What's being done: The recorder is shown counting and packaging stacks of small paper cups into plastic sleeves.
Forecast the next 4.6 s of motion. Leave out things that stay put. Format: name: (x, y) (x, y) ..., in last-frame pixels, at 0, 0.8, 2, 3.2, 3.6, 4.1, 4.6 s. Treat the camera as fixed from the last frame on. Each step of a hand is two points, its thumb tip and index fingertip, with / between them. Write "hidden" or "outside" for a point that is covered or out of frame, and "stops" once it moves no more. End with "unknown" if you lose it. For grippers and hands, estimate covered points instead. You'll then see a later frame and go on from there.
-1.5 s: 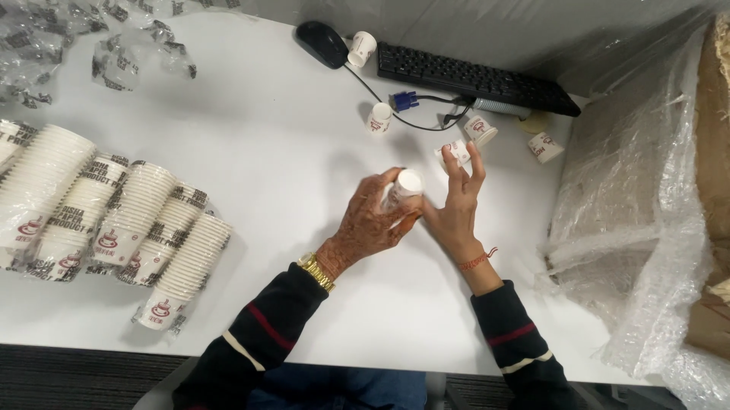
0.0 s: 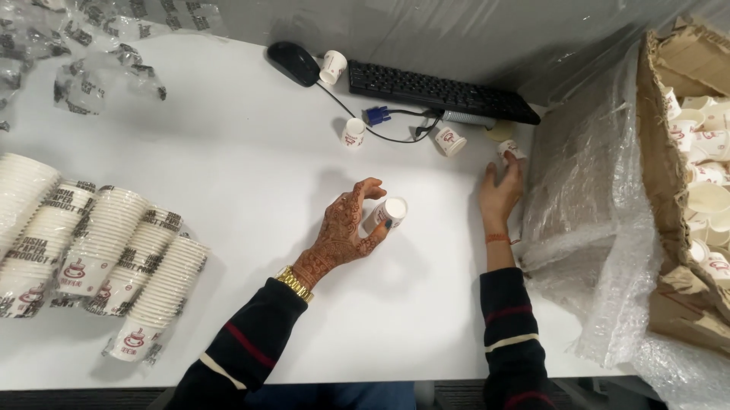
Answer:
small paper cup: (510, 150) (388, 185) (399, 179) (378, 183) (390, 187) (396, 202) (404, 188)
left hand: (384, 225)/(378, 181) (368, 194)/(368, 169) (397, 223)/(394, 188) (386, 224)/(389, 182) (389, 231)/(391, 220) (394, 230)/(388, 192) (394, 229)/(384, 189)
right hand: (491, 162)/(511, 148) (402, 203)/(407, 185) (408, 195)/(410, 183) (401, 194)/(397, 187) (406, 188)/(398, 183) (392, 215)/(390, 190) (395, 205)/(407, 178)

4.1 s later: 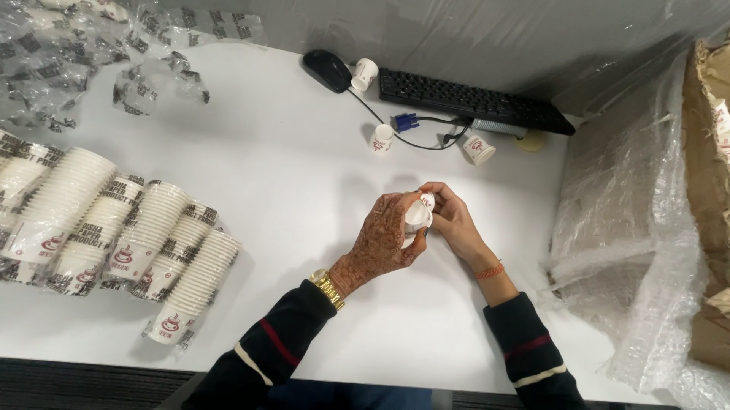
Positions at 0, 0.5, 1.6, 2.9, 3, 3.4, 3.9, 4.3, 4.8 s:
stack of paper cups: (414, 223) (415, 216) (415, 208) (413, 230) (417, 233) (413, 217) (407, 210) (407, 216) (405, 219)
small paper cup: (425, 204) (434, 190) hidden hidden hidden hidden hidden hidden hidden
small paper cup: (479, 149) (479, 149) (479, 149) (416, 183) (409, 183) (409, 180) (434, 200) hidden hidden
left hand: (423, 231)/(418, 194) (423, 231)/(414, 190) (424, 229)/(407, 185) (394, 226)/(385, 212) (422, 241)/(422, 227) (426, 229)/(415, 202) (417, 225)/(402, 178) (413, 230)/(398, 178) (393, 160)/(375, 126)
right hand: (420, 217)/(419, 192) (423, 207)/(436, 180) (457, 174)/(468, 155) (410, 195)/(417, 182) (402, 208)/(408, 184) (402, 209)/(414, 181) (443, 211)/(425, 184) (402, 228)/(398, 191) (395, 230)/(389, 205)

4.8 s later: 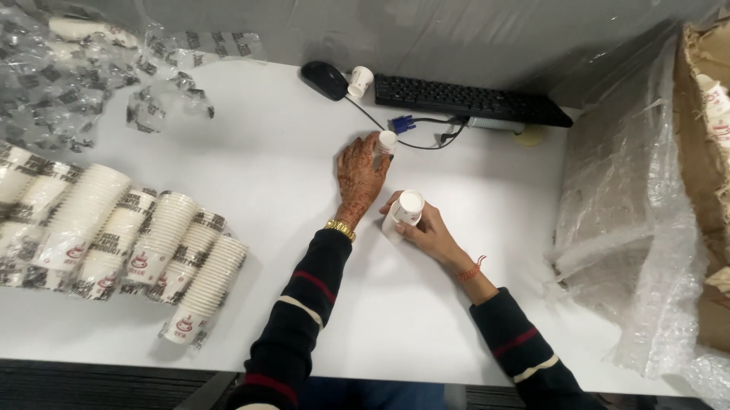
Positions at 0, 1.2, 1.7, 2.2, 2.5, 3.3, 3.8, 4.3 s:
small paper cup: (386, 143) (421, 211) hidden hidden hidden hidden hidden hidden
small paper cup: (359, 82) (359, 82) (373, 79) (376, 86) (370, 88) (408, 185) (435, 176) (425, 184)
small paper cup: hidden hidden hidden hidden hidden hidden (379, 167) (425, 210)
left hand: (392, 162)/(374, 131) (419, 222)/(413, 192) (376, 97)/(376, 60) (376, 109)/(388, 73) (370, 101)/(381, 79) (392, 178)/(410, 166) (384, 165)/(381, 155) (442, 222)/(429, 196)
right hand: (394, 227)/(389, 203) (399, 241)/(399, 219) (397, 236)/(398, 214) (397, 239)/(399, 221) (394, 241)/(396, 222) (426, 199)/(417, 191) (447, 186)/(439, 188) (440, 190)/(430, 190)

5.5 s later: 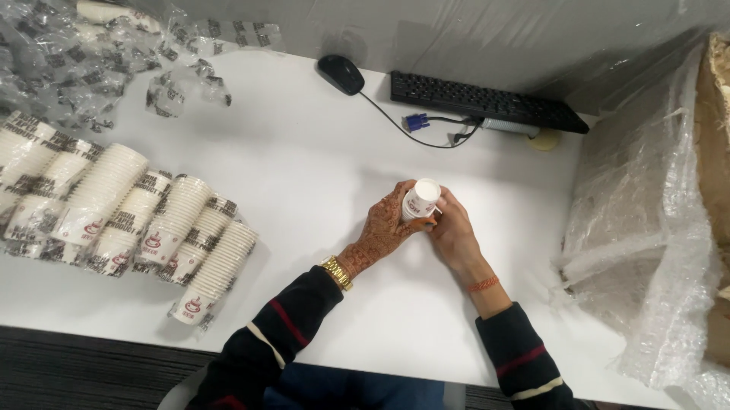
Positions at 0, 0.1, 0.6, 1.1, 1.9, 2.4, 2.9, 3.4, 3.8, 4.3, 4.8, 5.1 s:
stack of paper cups: (420, 202) (420, 202) (404, 212) (393, 219) (410, 221) (415, 232) (415, 232) (415, 232) (415, 232) (428, 222) (428, 222) (428, 216)
clear printed plastic sleeve: (187, 89) (187, 89) (187, 89) (160, 100) (445, 162) (441, 176) (478, 203) (480, 223) (481, 220) (474, 208) (478, 180) (462, 194)
left hand: (435, 224)/(421, 184) (434, 224)/(412, 177) (418, 223)/(406, 188) (215, 80)/(172, 71) (410, 188)/(420, 166) (422, 195)/(426, 182) (431, 199)/(441, 190) (426, 200)/(432, 197) (421, 219)/(433, 186) (420, 205)/(422, 191) (421, 207)/(427, 191) (411, 210)/(419, 198)
right hand: (438, 200)/(423, 185) (432, 204)/(417, 189) (422, 213)/(409, 196) (414, 211)/(404, 206) (427, 199)/(420, 188) (435, 197)/(436, 192) (436, 217)/(444, 209) (428, 230)/(431, 224) (421, 229)/(435, 226) (434, 227)/(437, 223) (451, 215)/(456, 212) (443, 226)/(445, 223)

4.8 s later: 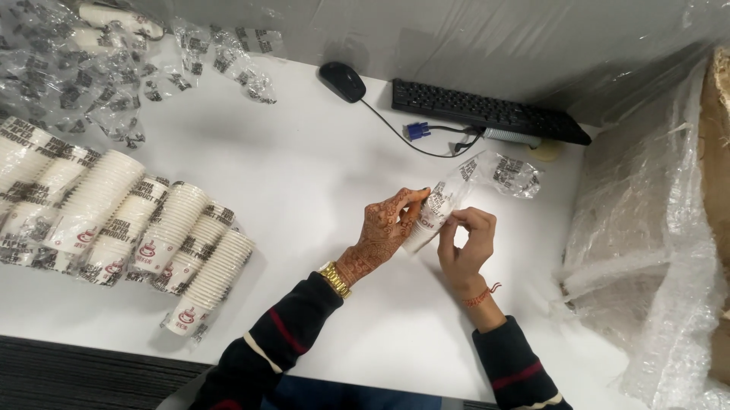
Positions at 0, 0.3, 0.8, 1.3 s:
stack of paper cups: (427, 223) (426, 217) (428, 216) (422, 208)
clear printed plastic sleeve: (479, 180) (462, 194) (450, 201) (429, 196)
left hand: (421, 207)/(427, 191) (410, 211)/(418, 198) (397, 228)/(407, 218) (383, 227)/(397, 210)
right hand: (451, 216)/(457, 212) (443, 226)/(445, 223) (426, 242)/(432, 242) (425, 242)/(435, 232)

